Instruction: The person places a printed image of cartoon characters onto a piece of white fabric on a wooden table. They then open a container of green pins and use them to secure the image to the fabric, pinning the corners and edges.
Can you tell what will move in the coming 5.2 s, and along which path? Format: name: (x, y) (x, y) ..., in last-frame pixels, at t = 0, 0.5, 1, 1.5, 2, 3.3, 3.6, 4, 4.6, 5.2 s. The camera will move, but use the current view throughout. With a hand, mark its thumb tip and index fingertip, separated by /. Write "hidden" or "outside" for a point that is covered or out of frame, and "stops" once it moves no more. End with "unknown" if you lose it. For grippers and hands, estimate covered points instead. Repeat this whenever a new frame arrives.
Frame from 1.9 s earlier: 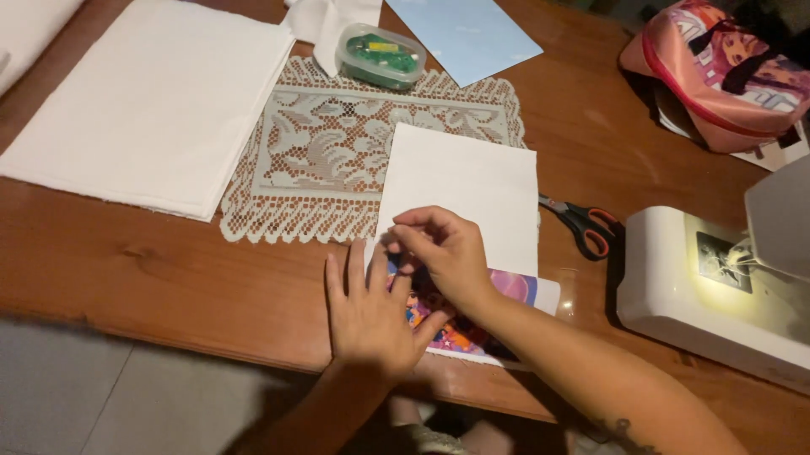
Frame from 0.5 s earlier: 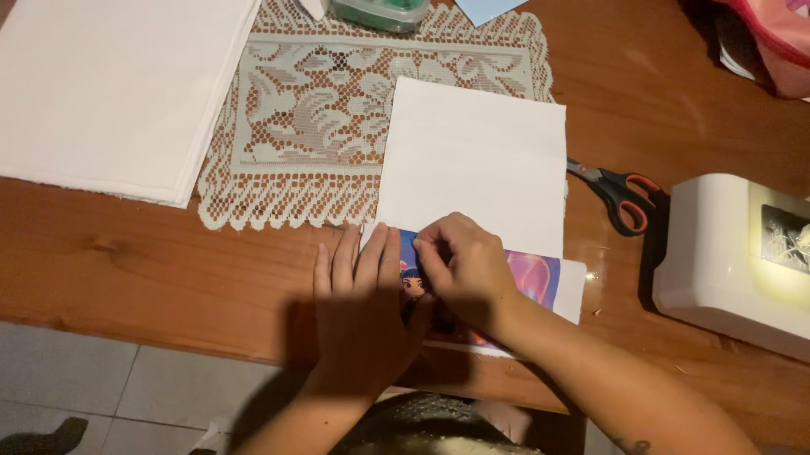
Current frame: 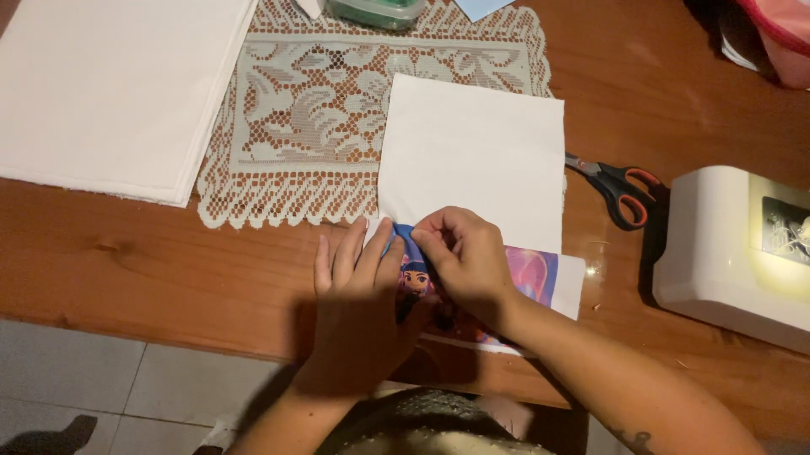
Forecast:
clear plastic container: (375, 11) (375, 11) (375, 11) (375, 11) (310, 55) (326, 75) (328, 82) (336, 104) (320, 115) (317, 120)
clear plastic lid: (375, 5) (375, 5) (375, 5) (375, 5) (309, 35) (391, 8) (421, 23) stops
green measuring tape: (375, 8) (375, 8) (375, 8) (375, 8) (307, 42) (323, 74) (315, 70) (301, 79) stops
left hand: (434, 295)/(403, 240) (442, 307)/(402, 250) (415, 300)/(394, 249) (338, 85)/(331, 58) (319, 68)/(257, 19) (323, 123)/(280, 28) (329, 84)/(293, 12) (319, 81)/(305, 44) (307, 77)/(307, 47) (307, 79)/(306, 48)
right hand: (418, 233)/(421, 242) (419, 237)/(410, 238) (527, 254)/(531, 260) (412, 69)/(423, 35) (339, 77)/outside (347, 25)/outside (359, 95)/(336, 64) (326, 81)/(320, 53) (330, 115)/(337, 123) (321, 120)/(325, 124)

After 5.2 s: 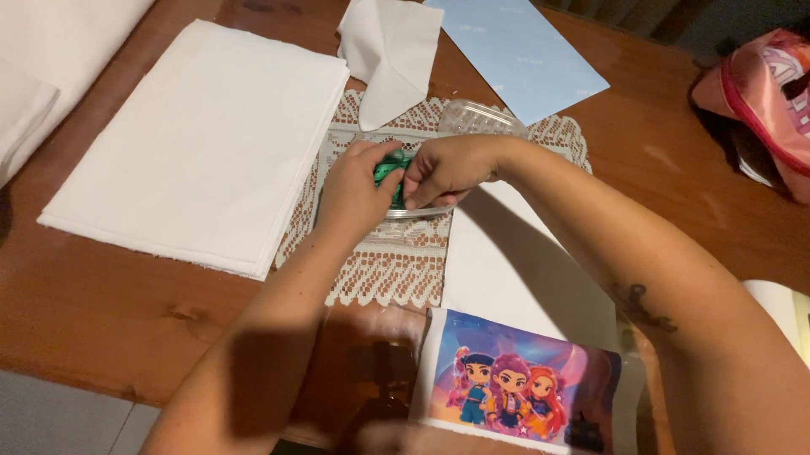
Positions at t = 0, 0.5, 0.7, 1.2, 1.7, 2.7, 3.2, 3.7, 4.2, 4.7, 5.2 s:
clear plastic container: (408, 210) (405, 213) (403, 214) (426, 199) (421, 191) stops
green measuring tape: (391, 173) (391, 175) (390, 173) (412, 180) stops
left hand: (398, 172)/(399, 145) (398, 173)/(399, 146) (398, 174)/(399, 145) (426, 177)/(437, 163) (442, 180)/(438, 181) (413, 155)/(415, 155) (414, 151)/(413, 154) (404, 148)/(403, 154) (404, 147)/(402, 152) (445, 173)/(443, 172) (531, 268)/(536, 269)
right hand: (410, 210)/(414, 214) (416, 216)/(418, 215) (419, 214)/(419, 212) (447, 190)/(446, 185) (444, 211)/(450, 207) (429, 181)/(433, 180) (435, 177)/(438, 171) (457, 283)/(450, 280) (441, 265)/(441, 262) (590, 399)/(599, 386) outside/(730, 448)

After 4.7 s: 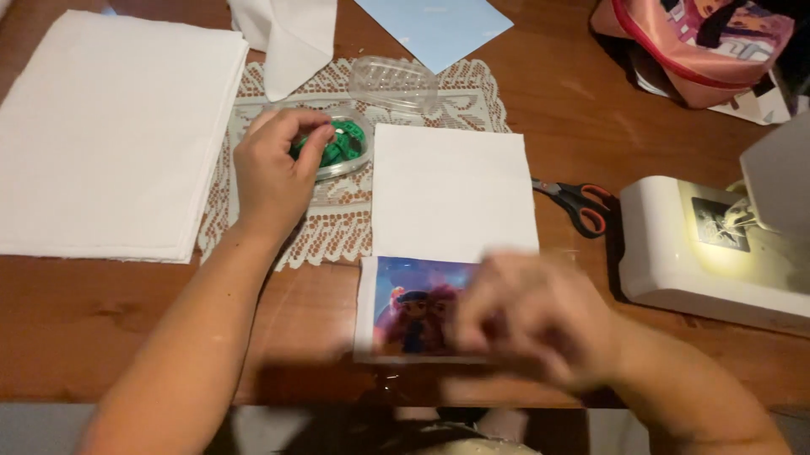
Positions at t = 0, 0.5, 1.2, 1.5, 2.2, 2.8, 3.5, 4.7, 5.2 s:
cartoon-printed fabric: (443, 310) (443, 310) (443, 310) (468, 311) (457, 321) (458, 321) (456, 320) stops
left hand: (330, 125)/(328, 124) (427, 202)/(433, 203) (469, 267)/(475, 228) (454, 320)/(428, 250) (427, 330)/(416, 256) (422, 330)/(416, 256) (446, 330)/(416, 258) (566, 362)/(538, 285) (563, 362)/(536, 283)
right hand: (458, 296)/(469, 284) (593, 322)/(588, 315) (570, 237)/(574, 231) (521, 278)/(522, 263) (524, 289)/(524, 281) (532, 285)/(531, 290) (527, 287)/(540, 285) (542, 287)/(557, 283) (722, 441)/outside

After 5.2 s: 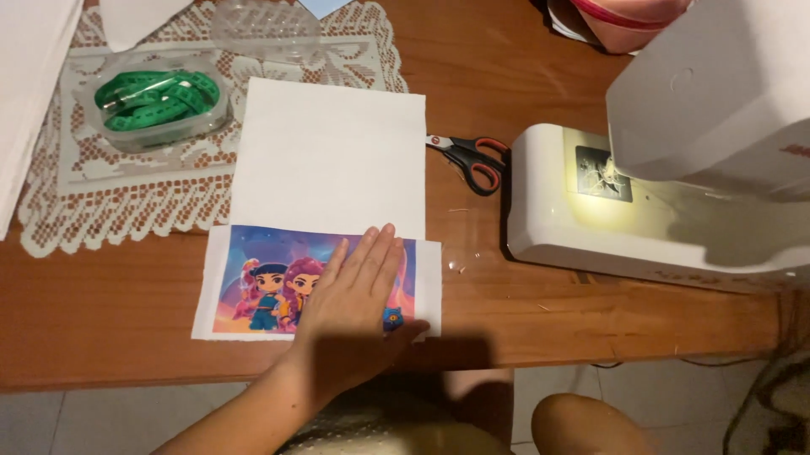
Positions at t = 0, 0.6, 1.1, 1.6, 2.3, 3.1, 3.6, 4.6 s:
left hand: (427, 324)/(398, 242) (417, 319)/(391, 244) (415, 324)/(391, 242) (419, 321)/(386, 243) (411, 320)/(381, 245) (417, 327)/(397, 244) (433, 336)/(403, 244) (381, 372)/(364, 304)
right hand: (561, 397)/(578, 410) (403, 239)/(405, 234) (407, 246)/(411, 246) (411, 247)/(418, 257) (398, 246)/(407, 260) (474, 200)/(463, 194) (492, 183)/(485, 190) (453, 187)/(457, 188)

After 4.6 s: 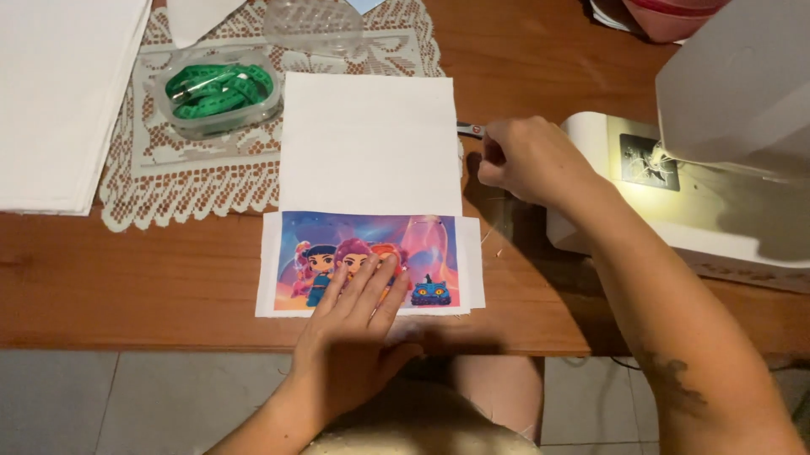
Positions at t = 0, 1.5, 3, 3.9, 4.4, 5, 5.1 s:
left hand: (420, 343)/(406, 277) (414, 336)/(401, 290) (392, 274)/(318, 197) (398, 287)/(402, 256) (406, 307)/(402, 266) (412, 319)/(408, 275) (412, 319)/(407, 279)
right hand: (493, 170)/(496, 171) (445, 235)/(448, 238) (446, 234)/(446, 235) (435, 258)/(443, 270) (438, 261)/(441, 269) (424, 255)/(435, 270) (421, 259)/(429, 272)

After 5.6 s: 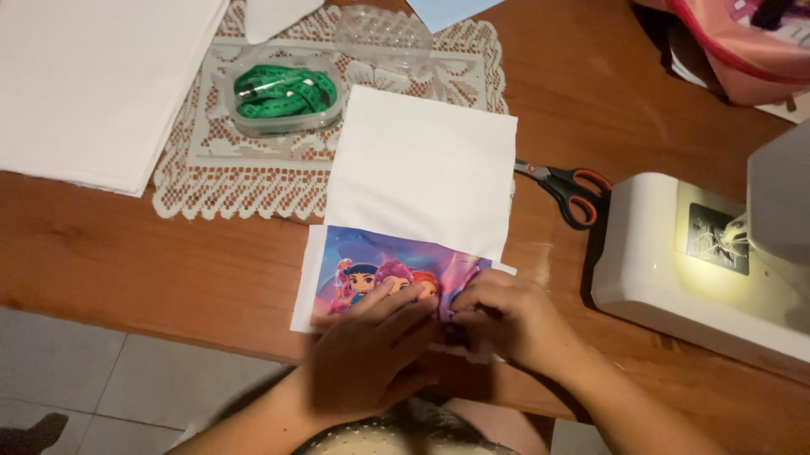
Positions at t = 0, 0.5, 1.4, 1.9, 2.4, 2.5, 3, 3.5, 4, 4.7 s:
clear plastic container: (285, 95) (285, 95) (299, 95) (308, 112) (290, 107) (288, 109) (284, 111) (281, 109) (293, 101) (273, 86)
green measuring tape: (285, 92) (285, 92) (307, 85) (317, 72) (291, 64) (289, 63) (286, 59) (287, 60) (288, 61) (266, 77)
left hand: (437, 374)/(434, 330) (435, 383)/(442, 313) (311, 106)/(303, 37) (301, 77)/(323, 53) (278, 72)/(320, 39) (275, 75)/(316, 40) (283, 79)/(312, 47) (282, 73)/(312, 45) (302, 71)/(312, 40) (281, 49)/(275, 51)
right hand: (455, 317)/(454, 318) (458, 312)/(460, 313) (442, 290)/(442, 274) (325, 88)/(329, 92) (341, 114)/(346, 113) (339, 114)/(346, 113) (286, 116)/(288, 108) (299, 110)/(314, 110) (294, 84)/(295, 85) (297, 59)/(311, 60)

